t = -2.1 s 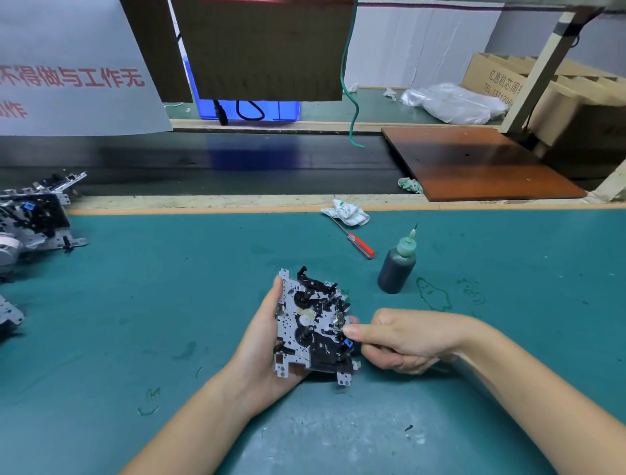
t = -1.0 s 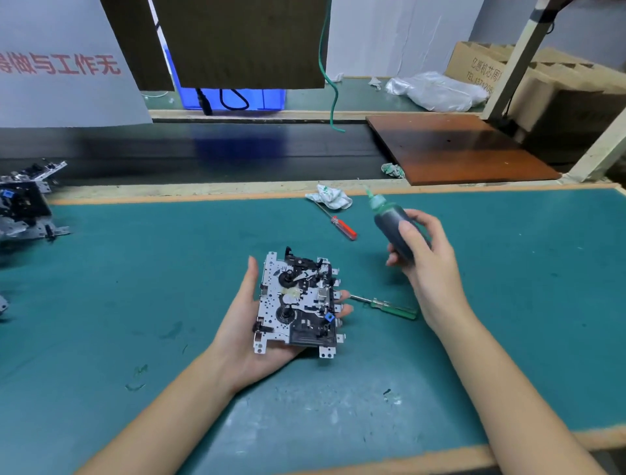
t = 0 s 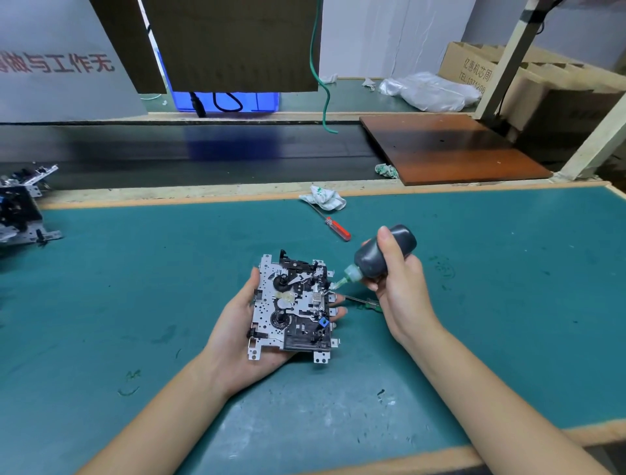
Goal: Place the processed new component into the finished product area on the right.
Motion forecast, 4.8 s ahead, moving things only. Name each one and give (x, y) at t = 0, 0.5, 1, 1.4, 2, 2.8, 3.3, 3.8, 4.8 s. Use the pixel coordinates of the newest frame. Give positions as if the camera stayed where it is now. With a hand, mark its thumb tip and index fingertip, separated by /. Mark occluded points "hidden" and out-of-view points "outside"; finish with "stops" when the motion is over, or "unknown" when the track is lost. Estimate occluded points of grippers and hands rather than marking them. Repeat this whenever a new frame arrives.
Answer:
metal cassette mechanism: (292, 309) (293, 308) (292, 306) (293, 308) (318, 335) (316, 322) (318, 326) stops
dark oil bottle with green nozzle: (381, 254) (382, 254) (381, 241) (356, 256) stops
left hand: (263, 265)/(320, 284) (263, 266)/(321, 285) (255, 262)/(320, 284) (256, 257)/(324, 285) (300, 256)/(307, 322) (313, 364)/(251, 367) (297, 369)/(247, 368) (312, 393)/(261, 376) (312, 370)/(251, 380)
right hand: (376, 228)/(370, 248) (380, 229)/(372, 252) (370, 239)/(389, 226) (346, 262)/(356, 237) (348, 372)/(367, 329) (337, 367)/(378, 355) (337, 381)/(383, 361) (343, 365)/(385, 359) (342, 376)/(388, 365)

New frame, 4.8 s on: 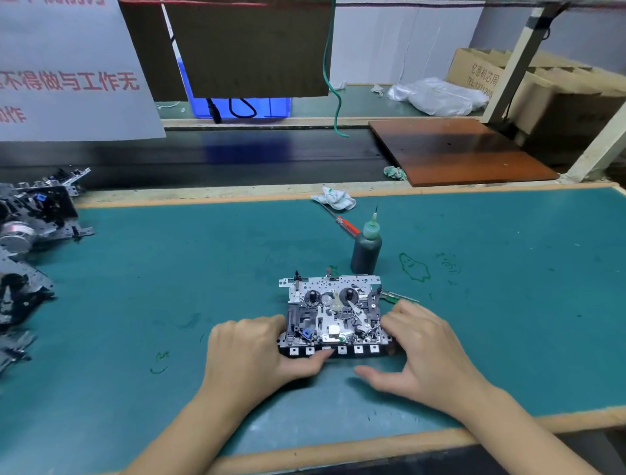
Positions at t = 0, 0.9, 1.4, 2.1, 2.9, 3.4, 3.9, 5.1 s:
metal cassette mechanism: (334, 314) (331, 317) (331, 317) (331, 318) (317, 316) (324, 315) stops
left hand: (326, 353)/(269, 361) (326, 360)/(272, 353) (326, 371)/(261, 360) (332, 372)/(270, 364) (279, 288)/(240, 332) (328, 291)/(347, 283) (330, 289)/(348, 274) (329, 294)/(349, 276)
right hand: (353, 359)/(396, 350) (353, 354)/(395, 353) (355, 354)/(397, 355) (353, 357)/(398, 353) (357, 288)/(386, 317) (333, 322)/(335, 292) (339, 319)/(339, 277) (336, 324)/(329, 292)

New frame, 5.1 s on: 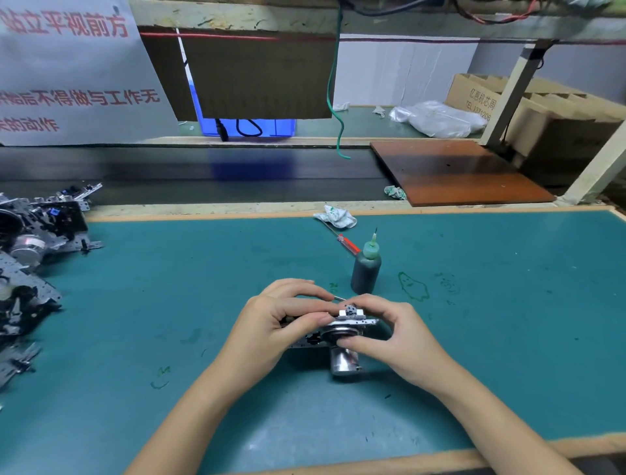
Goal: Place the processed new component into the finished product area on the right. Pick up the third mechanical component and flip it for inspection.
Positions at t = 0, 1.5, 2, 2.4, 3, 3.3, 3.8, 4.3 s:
metal cassette mechanism: (328, 331) outside outside outside hidden hidden hidden hidden
metal cassette mechanism: hidden hidden hidden hidden hidden outside outside (280, 299)
left hand: (329, 313)/(349, 296) outside outside outside (332, 310)/(341, 315) (69, 362)/(50, 349) outside (276, 316)/(271, 295)
right hand: (336, 343)/(329, 311) outside outside outside (356, 314)/(375, 318) (96, 351)/(98, 329) outside (316, 316)/(312, 299)

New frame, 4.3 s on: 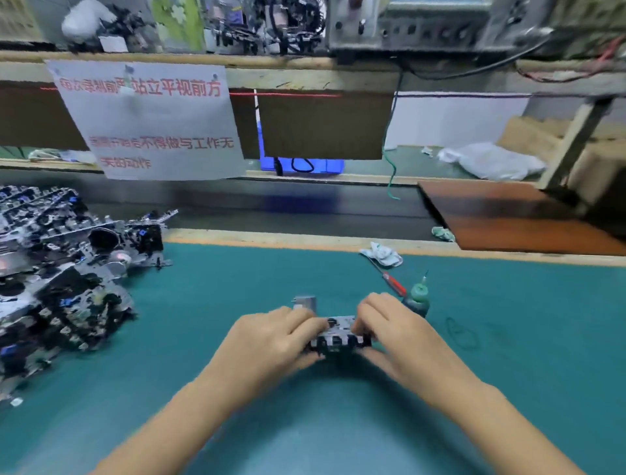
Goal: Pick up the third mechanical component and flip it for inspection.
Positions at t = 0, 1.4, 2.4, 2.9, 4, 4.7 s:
metal cassette mechanism: (335, 333) (387, 364) (352, 342) (353, 355) (351, 364) (353, 364)
green-handled screwdriver: (421, 351) (421, 351) (421, 351) (423, 363) (434, 419) (435, 424)
left hand: (326, 349)/(322, 327) (372, 429)/(369, 312) (335, 298)/(386, 327) (345, 322)/(383, 346) (325, 319)/(378, 353) (328, 318)/(376, 346)
right hand: (362, 354)/(360, 336) (432, 352)/(432, 334) (360, 361)/(341, 371) (409, 353)/(419, 342) (375, 375)/(409, 425) (376, 374)/(416, 424)

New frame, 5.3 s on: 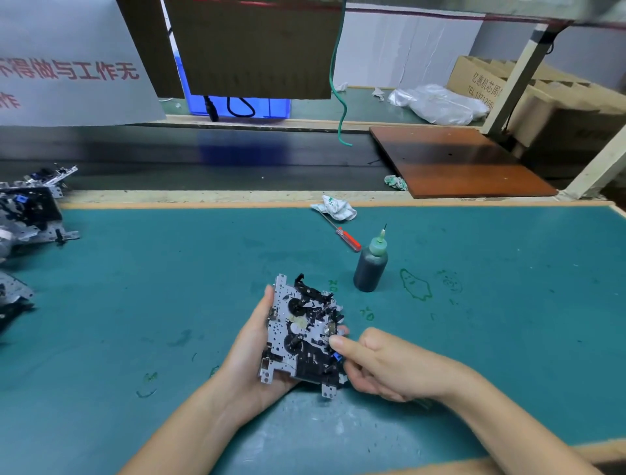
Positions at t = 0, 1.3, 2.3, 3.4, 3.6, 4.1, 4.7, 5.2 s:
metal cassette mechanism: (304, 335) (304, 340) (304, 340) (307, 345) (305, 343) (300, 341) (303, 344) (320, 360)
dark oil bottle with green nozzle: (371, 267) (411, 259) (400, 287) (401, 265) (401, 263) (399, 264) (390, 281) (390, 281)
green-handled screwdriver: (393, 385) (396, 340) stops
left hand: (276, 285)/(333, 312) (278, 291)/(333, 314) (281, 292)/(333, 314) (296, 298)/(340, 311) (292, 295)/(338, 307) (286, 293)/(339, 308) (287, 296)/(331, 317) (287, 283)/(277, 321)
right hand: (328, 332)/(373, 386) (419, 255)/(406, 248) (401, 262)/(403, 282) (401, 259)/(405, 250) (390, 262)/(397, 246) (384, 268)/(398, 247) (394, 292)/(398, 258) (351, 401)/(385, 382)

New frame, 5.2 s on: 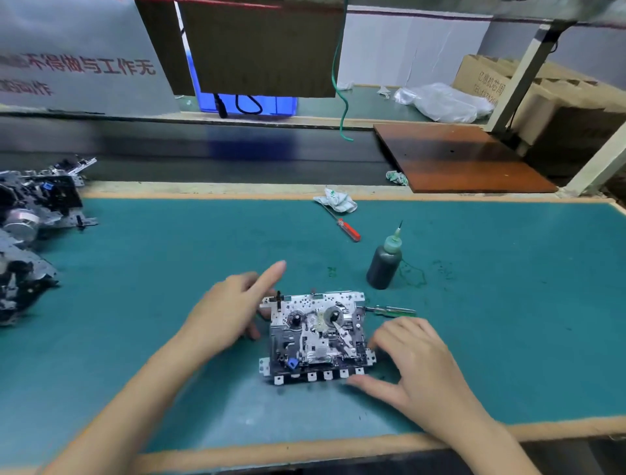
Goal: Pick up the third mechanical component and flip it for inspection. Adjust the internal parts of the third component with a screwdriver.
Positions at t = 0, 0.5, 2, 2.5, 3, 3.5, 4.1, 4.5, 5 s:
left hand: (287, 261)/(279, 301) (321, 383)/(265, 381) (315, 397)/(262, 380) (315, 384)/(256, 383) (319, 404)/(255, 387) (305, 374)/(254, 386) (257, 318)/(258, 368) (256, 307)/(241, 337) (316, 308)/(337, 285)
right hand: (345, 371)/(377, 358) (342, 367)/(379, 360) (345, 373)/(383, 364) (348, 370)/(386, 364) (349, 369)/(385, 366) (344, 389)/(385, 370) (355, 305)/(358, 359) (356, 308)/(369, 326) (327, 347)/(328, 317)

